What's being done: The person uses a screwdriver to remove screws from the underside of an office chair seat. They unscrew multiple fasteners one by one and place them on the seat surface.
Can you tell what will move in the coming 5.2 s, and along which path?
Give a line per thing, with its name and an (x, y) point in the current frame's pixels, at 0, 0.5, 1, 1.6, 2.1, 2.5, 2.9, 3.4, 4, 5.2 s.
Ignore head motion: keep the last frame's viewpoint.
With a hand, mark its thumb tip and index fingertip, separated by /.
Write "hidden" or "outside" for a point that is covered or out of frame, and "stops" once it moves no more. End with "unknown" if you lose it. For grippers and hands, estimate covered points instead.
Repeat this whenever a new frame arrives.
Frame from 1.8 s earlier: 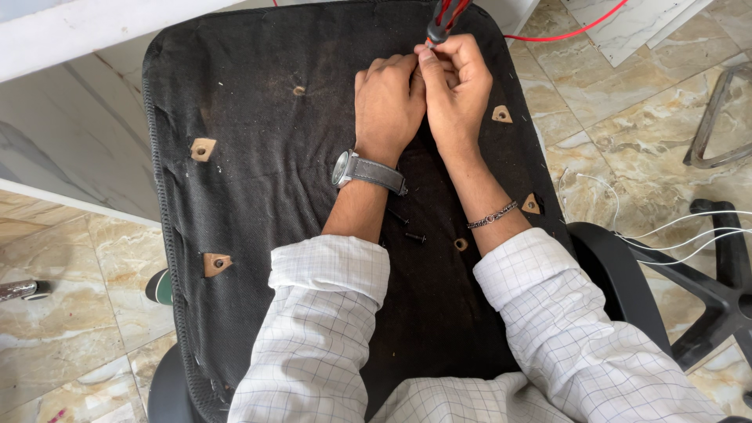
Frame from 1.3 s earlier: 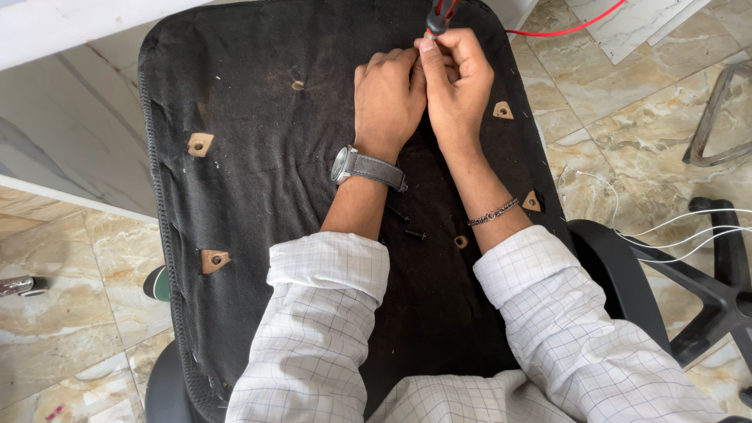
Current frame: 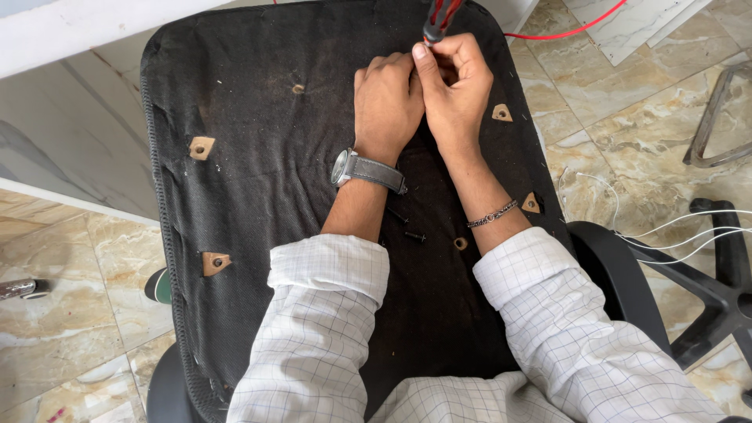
left hand: (420, 67)/(417, 75) (421, 65)/(418, 69) (424, 62)/(419, 67) (423, 64)/(419, 65) (423, 63)/(419, 70) (426, 64)/(420, 66) (426, 64)/(419, 69) (426, 63)/(420, 63) (420, 65)/(419, 69) (421, 73)/(403, 65)

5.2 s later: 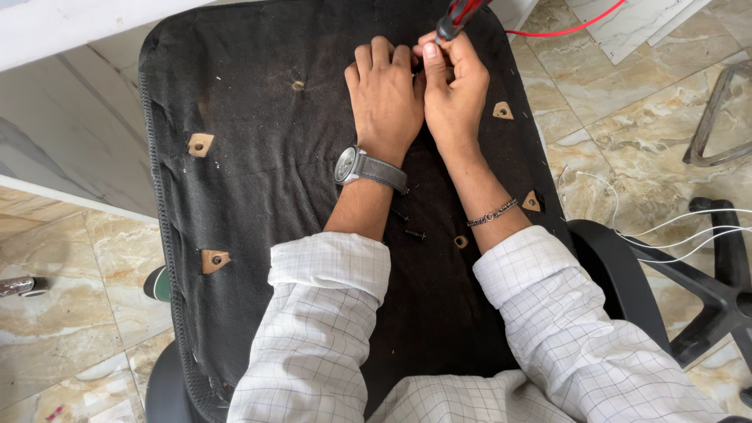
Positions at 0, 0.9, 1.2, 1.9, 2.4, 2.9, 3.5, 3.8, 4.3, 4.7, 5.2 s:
red and black screwdriver: (448, 27) (457, 27) (469, 23) (471, 25) (475, 27) (474, 26) (472, 24) (468, 28) stops
left hand: (422, 71)/(404, 63) (416, 71)/(395, 64) (405, 69)/(399, 68) (407, 64)/(400, 64) (411, 81)/(404, 72) (418, 83)/(404, 71) (411, 72)/(405, 69) (421, 79)/(405, 70) (411, 70)/(400, 65) (410, 78)/(399, 72) (416, 72)/(402, 69)
right hand: (426, 43)/(421, 45) (433, 40)/(428, 40) (443, 38)/(438, 43) (444, 38)/(439, 40) (447, 38)/(443, 39) (446, 39)/(441, 40) stops

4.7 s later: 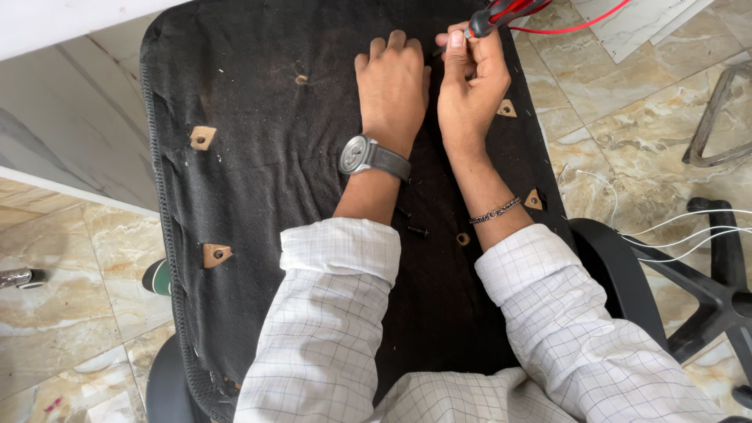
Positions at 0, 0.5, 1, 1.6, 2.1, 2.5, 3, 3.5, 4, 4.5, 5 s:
red and black screwdriver: (481, 24) (485, 24) (484, 23) (486, 24) (484, 24) (475, 22) (461, 25) (456, 26) (450, 17) (454, 13) (470, 20)
left hand: (419, 70)/(409, 64) (425, 64)/(411, 61) (420, 69)/(417, 60) (429, 65)/(412, 57) (432, 69)/(420, 62) (435, 67)/(425, 63) (430, 62)/(424, 62) (428, 64)/(421, 61) (427, 61)/(421, 60) (428, 62)/(421, 63) (430, 65)/(419, 51)
right hand: (454, 32)/(449, 33) (456, 33)/(450, 33) (456, 33)/(451, 33) (458, 34)/(451, 33) (456, 34)/(450, 33) (448, 34)/(444, 36) (435, 38)/(445, 47) (432, 39)/(447, 44) (429, 43)/(436, 39) (434, 39)/(431, 40) (438, 40)/(442, 38)

